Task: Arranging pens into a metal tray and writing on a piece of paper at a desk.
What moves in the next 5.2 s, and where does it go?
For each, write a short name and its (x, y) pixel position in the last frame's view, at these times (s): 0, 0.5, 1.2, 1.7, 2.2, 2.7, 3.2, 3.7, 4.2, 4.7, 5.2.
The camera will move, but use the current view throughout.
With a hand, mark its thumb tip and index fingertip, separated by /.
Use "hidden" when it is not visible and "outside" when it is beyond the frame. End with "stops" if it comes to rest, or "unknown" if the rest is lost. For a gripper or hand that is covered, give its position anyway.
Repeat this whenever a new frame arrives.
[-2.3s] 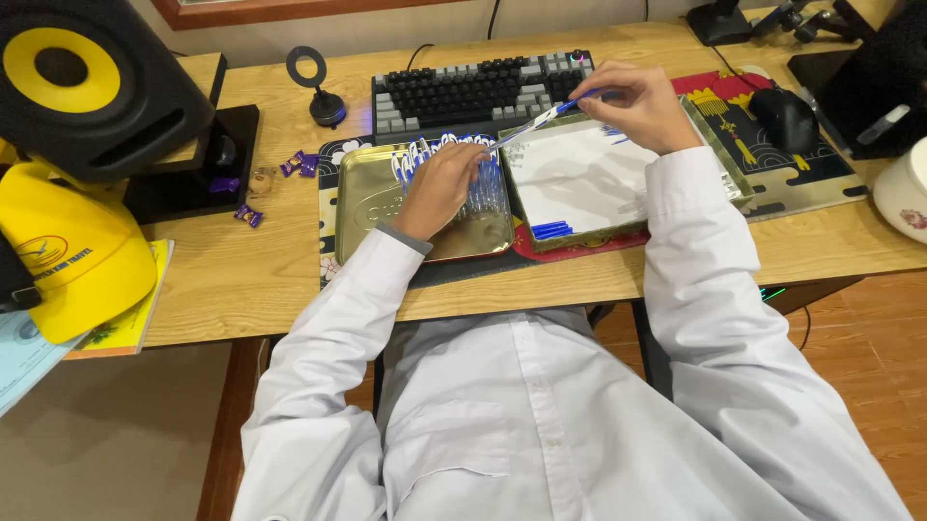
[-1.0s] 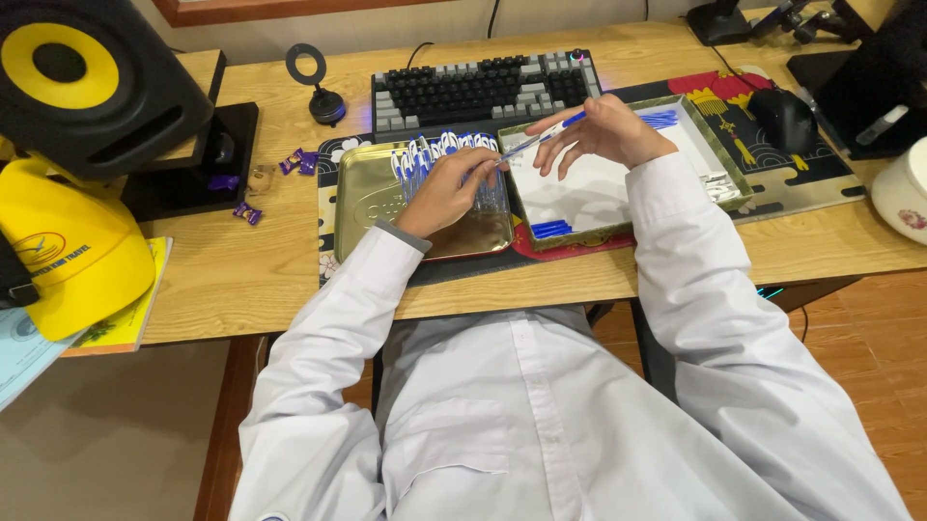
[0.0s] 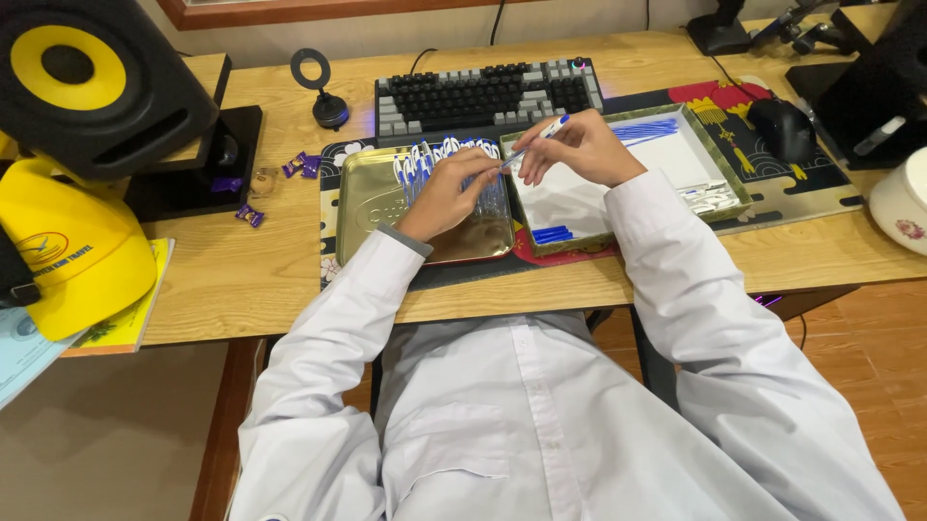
blue and white ballpoint pen: (533, 145) (522, 150) (495, 126) (465, 164) hidden hidden hidden hidden hidden hidden hidden
clear pen with white clip: hidden hidden hidden hidden hidden hidden (555, 141) (516, 129) (510, 120) stops
left hand: (496, 172)/(509, 168) (496, 172)/(512, 169) (486, 171)/(490, 119) (469, 179)/(467, 133) (471, 168)/(473, 145) (462, 161)/(473, 143) (482, 160)/(495, 141) (484, 160)/(489, 146) (470, 144)/(477, 138) (470, 145)/(478, 140) (463, 143)/(470, 134)
right hand: (529, 146)/(515, 148) (551, 110)/(514, 147) (544, 119)/(525, 123) (567, 135)/(565, 150) (629, 165)/(623, 164) (652, 193)/(650, 197) (564, 143)/(561, 147) (525, 90)/(521, 121) (535, 115)/(537, 136) (526, 175)/(521, 171) (551, 104)/(549, 97)

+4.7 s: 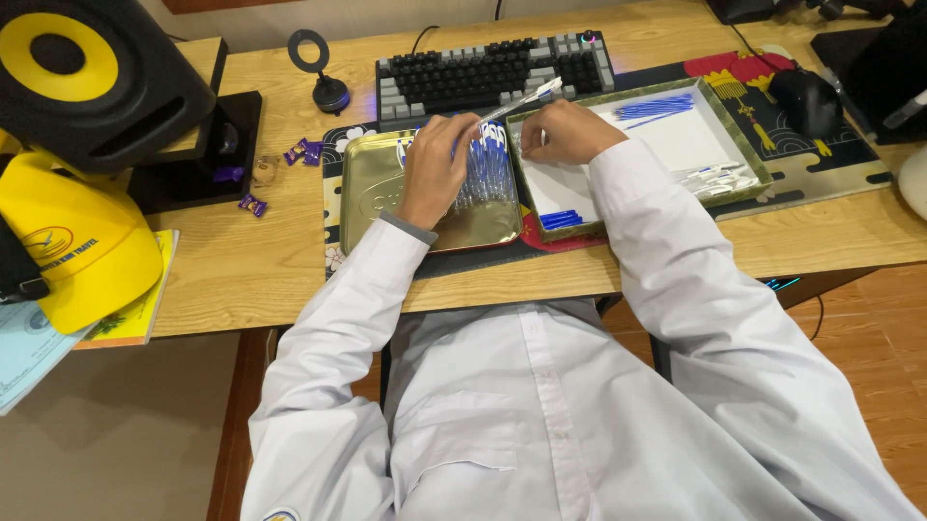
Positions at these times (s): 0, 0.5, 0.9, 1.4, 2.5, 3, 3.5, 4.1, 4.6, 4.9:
thin blue ink refill: hidden hidden hidden hidden hidden hidden hidden hidden (643, 145) (618, 122)
right hand: (532, 158)/(527, 154) (557, 83)/(556, 75) (568, 68)/(560, 72) (560, 77)/(555, 79) (566, 74)/(559, 75) (564, 77)/(557, 80) (549, 94)/(537, 80) (646, 136)/(638, 127) (617, 143)/(615, 143) (605, 99)/(597, 95)

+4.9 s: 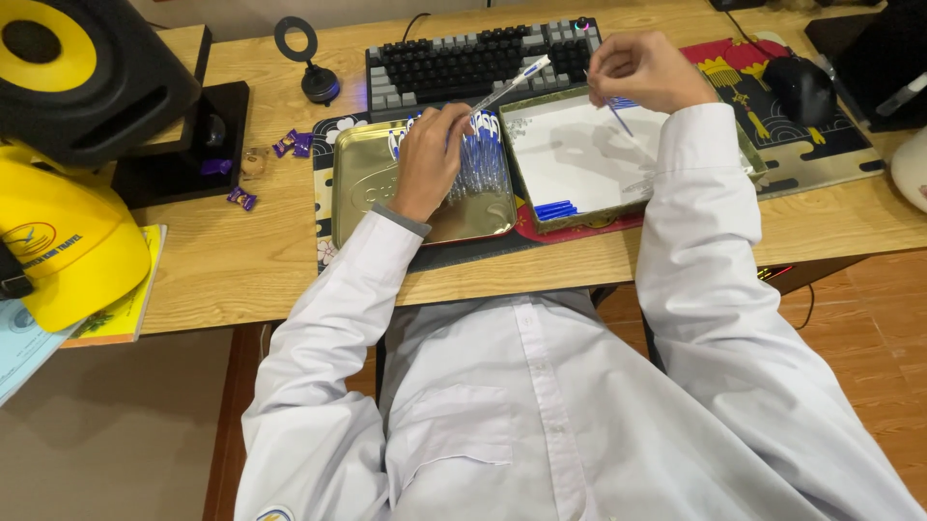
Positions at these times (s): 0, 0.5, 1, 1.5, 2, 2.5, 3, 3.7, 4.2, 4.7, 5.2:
clear pen with white clip: (507, 87) (516, 97) (521, 103) (533, 121) (517, 89) (518, 97) (521, 99) (520, 96) (524, 96) (528, 100) (530, 105)
thin blue ink refill: (613, 110) (587, 72) (576, 84) (555, 116) hidden hidden hidden hidden hidden hidden hidden
blue pen plunger: hidden hidden hidden hidden hidden (558, 210) (558, 208) (584, 70) (590, 69) (585, 74) (574, 75)
left hand: (466, 121)/(473, 116) (470, 125)/(477, 123) (474, 127)/(481, 118) (479, 141)/(496, 132) (478, 128)/(485, 130) (473, 128)/(483, 126) (474, 127)/(484, 124) (473, 124)/(483, 125) (476, 127)/(483, 124) (476, 130)/(483, 127) (484, 144)/(491, 135)
right hand: (600, 87)/(592, 82) (576, 74)/(576, 74) (575, 84)/(575, 87) (553, 75)/(570, 110) (573, 90)/(584, 113) (558, 214)/(551, 211) (556, 211)/(550, 209) (584, 71)/(579, 74) (581, 68)/(576, 71) (571, 73)/(567, 83) (564, 63)/(544, 64)

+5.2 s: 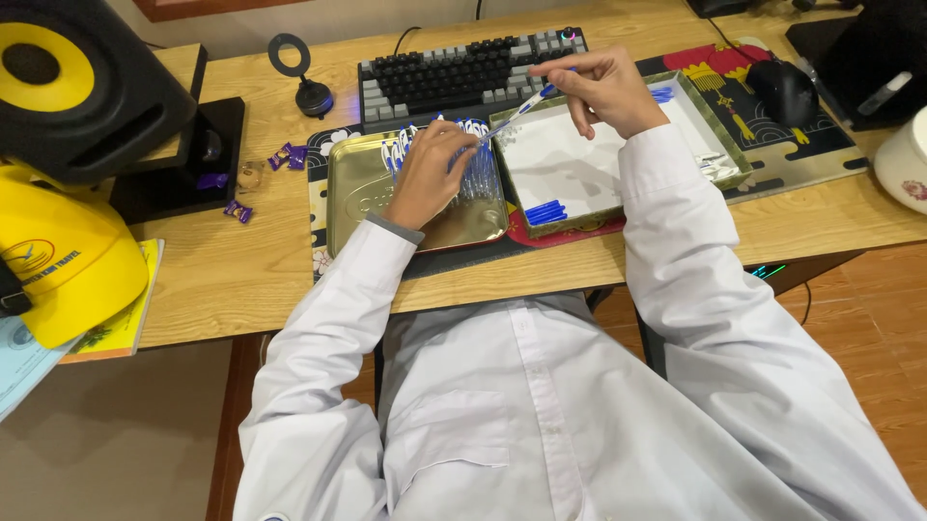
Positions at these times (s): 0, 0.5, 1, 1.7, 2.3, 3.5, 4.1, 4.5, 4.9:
clear pen with white clip: (517, 114) (517, 121) (512, 120) (460, 103) (444, 152) hidden hidden hidden hidden
bunch of blue and white pens: (446, 159) (446, 159) (446, 159) (446, 159) (446, 159) (424, 162) (419, 163) (418, 163) (412, 169)
left hand: (474, 153)/(480, 145) (478, 148)/(482, 140) (482, 154)/(486, 145) (466, 145)/(457, 100) (460, 159)/(426, 105) (434, 171)/(415, 130) (425, 168)/(426, 136) (395, 164)/(375, 140) (376, 159)/(359, 126)
right hand: (547, 73)/(529, 74) (538, 87)/(500, 125) (515, 105)/(500, 127) (513, 105)/(514, 65) (585, 143)/(585, 143) (684, 177)/(670, 168) (642, 154)/(634, 141) (452, 201)/(461, 159) (434, 220)/(447, 168)

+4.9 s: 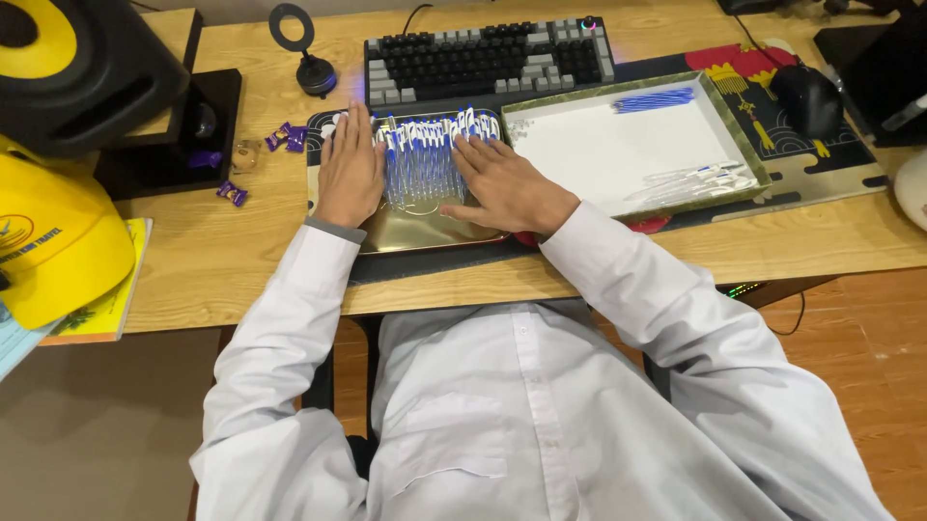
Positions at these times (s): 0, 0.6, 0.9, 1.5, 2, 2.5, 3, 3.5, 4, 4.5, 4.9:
clear pen barrel with white clip: hidden hidden hidden hidden hidden hidden hidden hidden (688, 174) (685, 173) (631, 110)
left hand: (380, 143)/(363, 106) (414, 162)/(405, 126) (415, 160)/(402, 126) (392, 147)/(366, 124) (398, 152)/(374, 117) (409, 158)/(390, 121) (406, 159)/(395, 125) (403, 168)/(395, 137) (415, 165)/(398, 128) (406, 162)/(388, 131) (386, 165)/(364, 138)
right hand: (439, 212)/(455, 156) (431, 211)/(433, 161) (430, 207)/(435, 150) (435, 191)/(454, 135) (436, 197)/(453, 141) (430, 193)/(439, 134) (428, 208)/(423, 163) (623, 142)/(621, 106) (708, 185)/(699, 163) (712, 180)/(712, 178) (677, 121)/(676, 104)

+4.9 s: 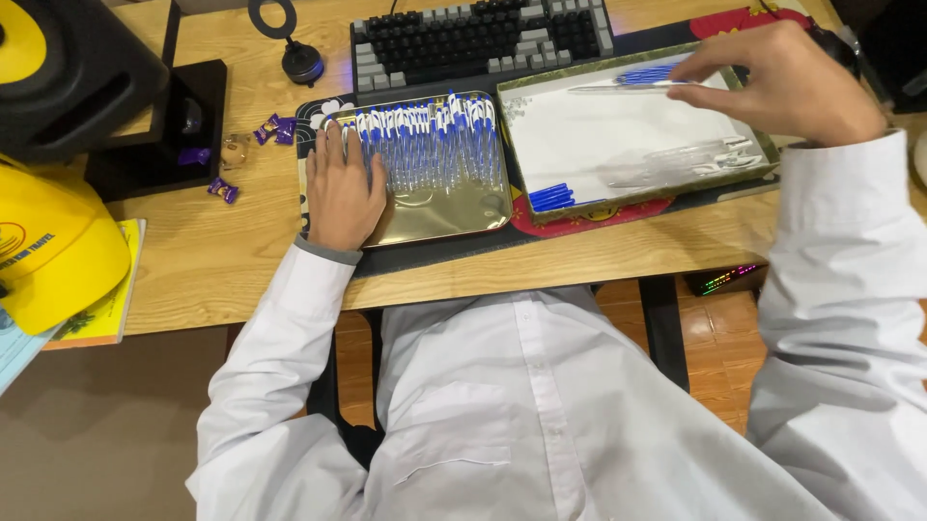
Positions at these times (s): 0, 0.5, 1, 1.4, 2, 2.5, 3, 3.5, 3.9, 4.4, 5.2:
clear pen barrel with white clip: (626, 88) (517, 95) (459, 95) (453, 87) (464, 103) (466, 103) (458, 87) (497, 46) (486, 52) (482, 72) (479, 76)
left hand: (375, 158)/(351, 131) (384, 169)/(365, 135) (434, 129)/(425, 87) (423, 117)/(425, 100) (434, 128)/(439, 109) (437, 128)/(440, 112) (432, 122)/(434, 105) (476, 98)/(492, 71) (499, 100)/(494, 74) (488, 104)/(491, 94) (479, 100)/(483, 98)
right hand: (675, 98)/(673, 79) (542, 101)/(543, 86) (489, 93)/(486, 77) (531, 110)/(531, 102) (538, 112)/(535, 114) (537, 115)/(532, 115) (519, 94)/(519, 89) (509, 72)/(505, 70) (492, 87)/(491, 81) (489, 103)/(495, 100) (544, 114)/(545, 112)

